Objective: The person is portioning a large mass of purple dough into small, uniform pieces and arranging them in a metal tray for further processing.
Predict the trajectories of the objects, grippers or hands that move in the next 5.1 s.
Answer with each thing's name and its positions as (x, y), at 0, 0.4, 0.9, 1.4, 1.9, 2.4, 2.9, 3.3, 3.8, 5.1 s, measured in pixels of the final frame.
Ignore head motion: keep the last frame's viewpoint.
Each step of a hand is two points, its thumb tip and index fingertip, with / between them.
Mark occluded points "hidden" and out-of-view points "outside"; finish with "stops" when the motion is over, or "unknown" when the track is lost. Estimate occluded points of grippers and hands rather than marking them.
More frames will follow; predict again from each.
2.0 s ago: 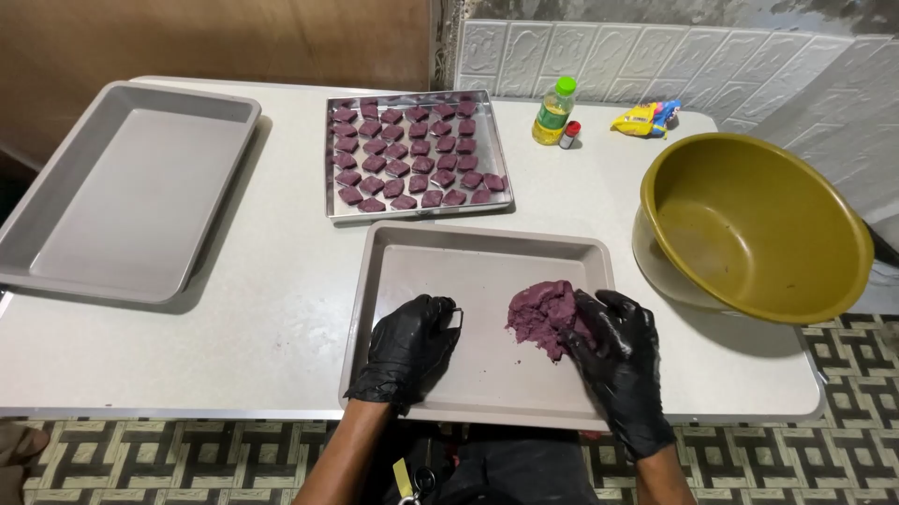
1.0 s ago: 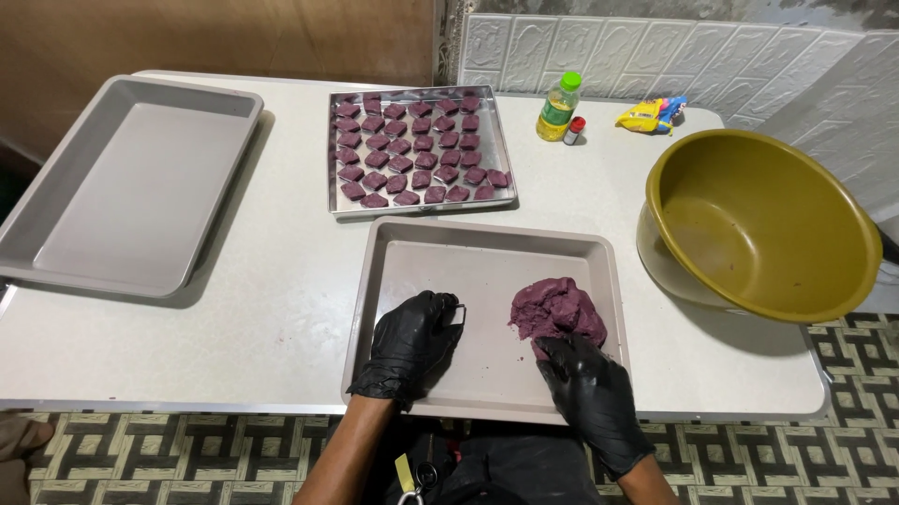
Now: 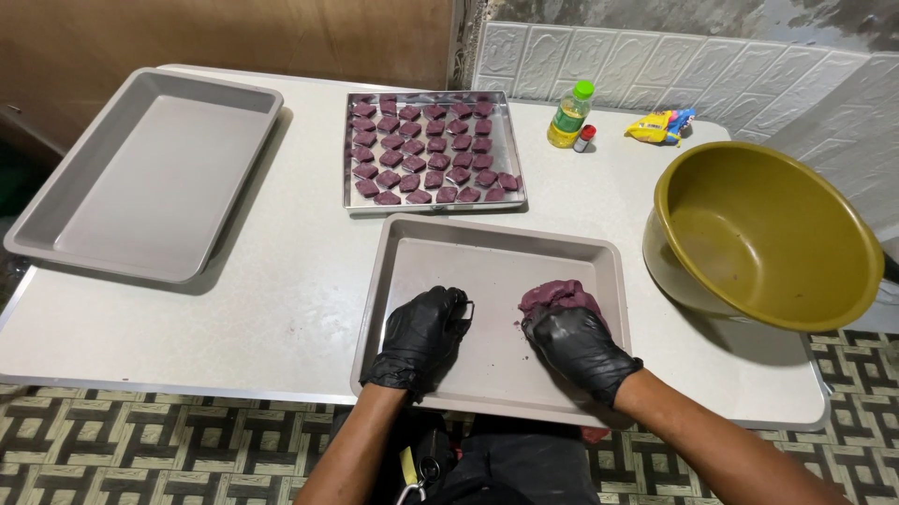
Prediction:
small purple dough piece: hidden hidden hidden hidden (525, 346) (530, 347) (531, 348) (532, 349) (532, 350) (543, 357)
right hand: (534, 328)/(545, 330) (526, 336)/(529, 320) (557, 350)/(543, 322) (545, 350)/(534, 339) (525, 355)/(525, 337) (523, 357)/(531, 323) (535, 347)/(536, 322) (549, 353)/(548, 333) (534, 359)/(533, 338) (545, 357)/(547, 335)

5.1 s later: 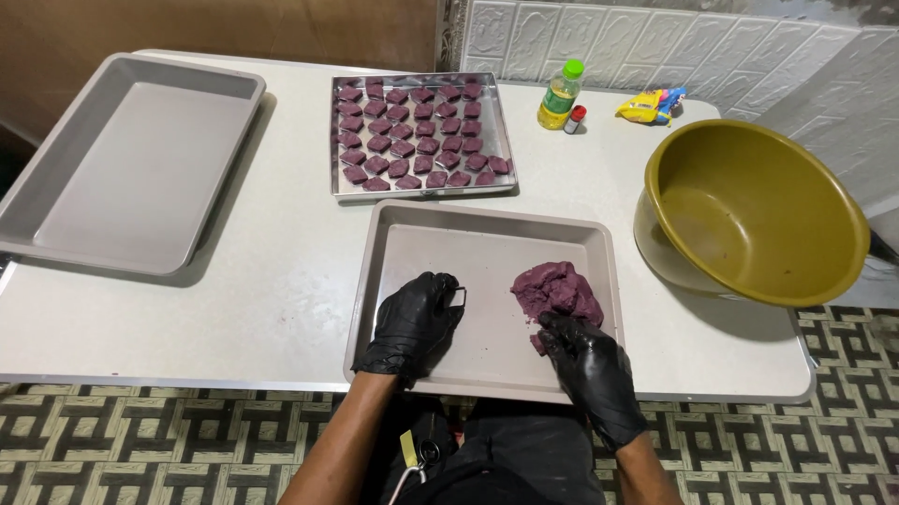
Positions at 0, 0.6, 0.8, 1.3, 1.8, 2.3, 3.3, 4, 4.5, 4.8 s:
small purple dough piece: (538, 342) (523, 329) (502, 310) (463, 295) (458, 303) (463, 302) stops
right hand: (540, 342)/(542, 320) (519, 331)/(524, 317) (491, 321)/(490, 298) (456, 304)/(454, 289) (462, 311)/(459, 300) (488, 315)/(484, 301) (469, 311)/(466, 298) (471, 314)/(468, 308) (514, 319)/(516, 310) (481, 323)/(483, 295)

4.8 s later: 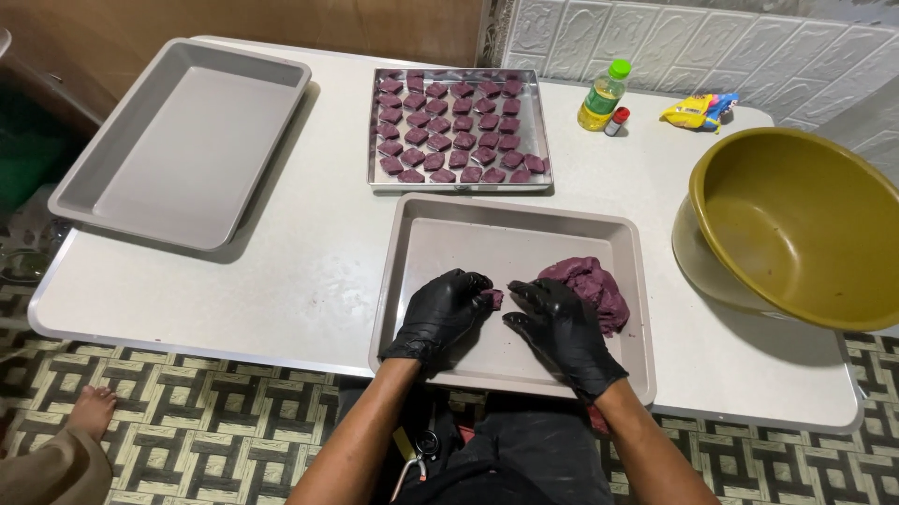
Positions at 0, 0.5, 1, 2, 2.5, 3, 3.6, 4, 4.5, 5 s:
left hand: (492, 295)/(488, 294) (486, 299)/(485, 295) (480, 324)/(481, 313) (490, 324)/(486, 303) (479, 338)/(480, 305) (475, 334)/(475, 307) (494, 347)/(485, 290) (491, 349)/(486, 295) (483, 338)/(475, 293) (489, 327)/(473, 307)
right hand: (506, 319)/(510, 291) (498, 314)/(494, 301) (499, 313)/(495, 303) (506, 316)/(505, 308) (506, 312)/(506, 308) (489, 310)/(495, 303) (494, 321)/(494, 302) (493, 319)/(493, 301) (488, 315)/(490, 304) (489, 300)/(494, 299)

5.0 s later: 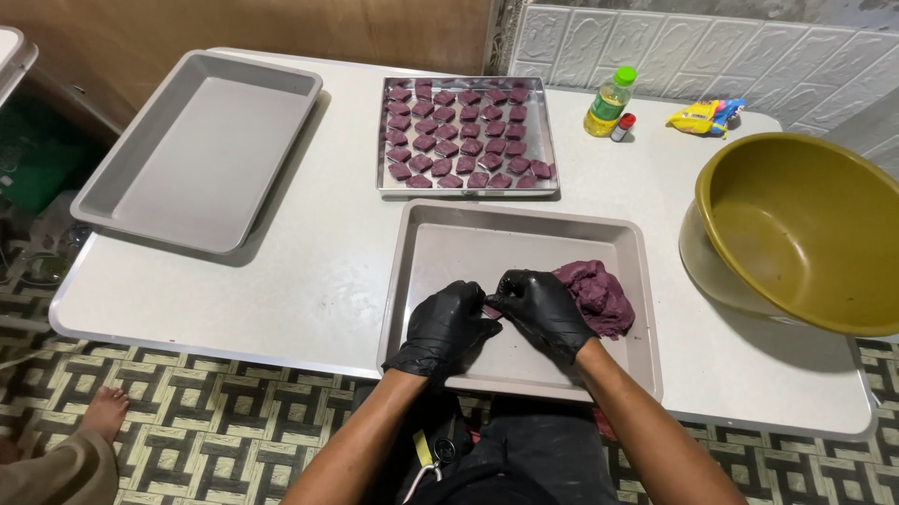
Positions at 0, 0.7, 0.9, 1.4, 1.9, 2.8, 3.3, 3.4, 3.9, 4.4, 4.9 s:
left hand: (496, 330)/(480, 310) (497, 325)/(477, 311) (496, 324)/(477, 311) (495, 326)/(477, 308) (488, 326)/(479, 308) (494, 327)/(482, 308) (491, 324)/(486, 309) (490, 326)/(487, 310) (486, 323)/(482, 307) (481, 311)/(481, 307) (480, 313)/(481, 309)
right hand: (496, 303)/(501, 302) (488, 304)/(498, 302) (493, 307)/(501, 303) (497, 299)/(503, 302) (496, 306)/(509, 309) (512, 300)/(512, 307) (505, 317)/(507, 305) (512, 318)/(509, 309) (509, 325)/(513, 309) (491, 321)/(496, 302) (489, 319)/(499, 306)

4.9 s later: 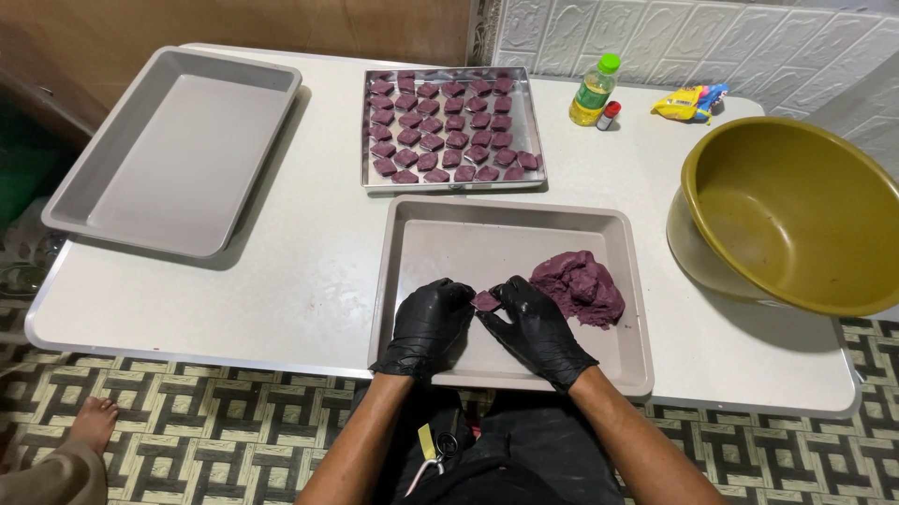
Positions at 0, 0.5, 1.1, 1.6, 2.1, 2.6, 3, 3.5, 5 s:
small metal diamond cutter: (483, 303) (483, 302) (482, 298) (460, 273) (462, 276) (463, 275) (474, 296) stops
small purple dough piece: (485, 302) (485, 301) (488, 302) (477, 302) (478, 302) (480, 311) (538, 219) (523, 135) (519, 142)
left hand: (470, 308)/(471, 303) (472, 309)/(470, 301) (473, 297)/(471, 287) (447, 264)/(447, 269) (452, 270)/(448, 277) (453, 269)/(448, 280) (460, 276)/(452, 288) (462, 284)/(455, 295) (462, 294)/(457, 303)
right hand: (480, 314)/(489, 300) (481, 312)/(490, 301) (478, 313)/(487, 285) (487, 300)/(483, 275) (479, 304)/(479, 295) (475, 310)/(475, 308) (528, 216)/(525, 202) (519, 136)/(520, 127) (526, 134)/(519, 117)

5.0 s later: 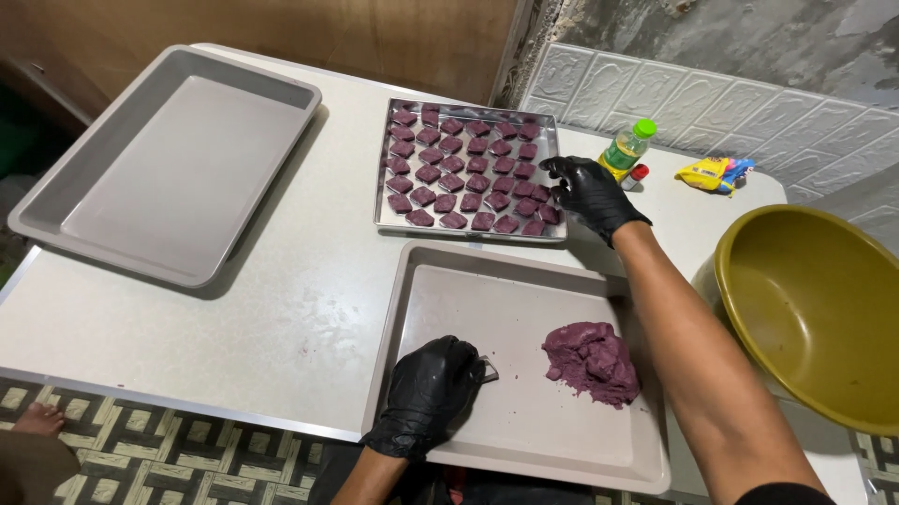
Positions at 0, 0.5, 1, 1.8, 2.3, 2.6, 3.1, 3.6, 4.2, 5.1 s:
large purple dough mass: (591, 362) (591, 362) (591, 362) (588, 364) (595, 368) (605, 374) (615, 396) stops
small metal diamond cutter: (487, 370) (492, 375) (498, 388) (495, 386) (492, 383) (495, 382) (492, 380) (495, 384) (493, 384) (494, 377)
rough purple dough chunk: hidden hidden hidden hidden hidden hidden (695, 386) (629, 367) (641, 367) (507, 380)
left hand: (474, 365)/(467, 374) (480, 367)/(480, 369) (495, 379)/(490, 366) (500, 399)/(483, 383) (496, 396)/(482, 375) (500, 405)/(486, 372) (499, 396)/(487, 366) (495, 402)/(491, 375) (488, 412)/(486, 364) (492, 408)/(482, 381)
right hand: (553, 194)/(548, 175) (562, 403)/(563, 384) (638, 416)/(643, 402) (599, 388)/(630, 352) (593, 399)/(614, 380) (570, 406)/(596, 369) (666, 388)/(693, 394) (612, 375)/(628, 364) (628, 361)/(652, 349) (492, 387)/(499, 366)

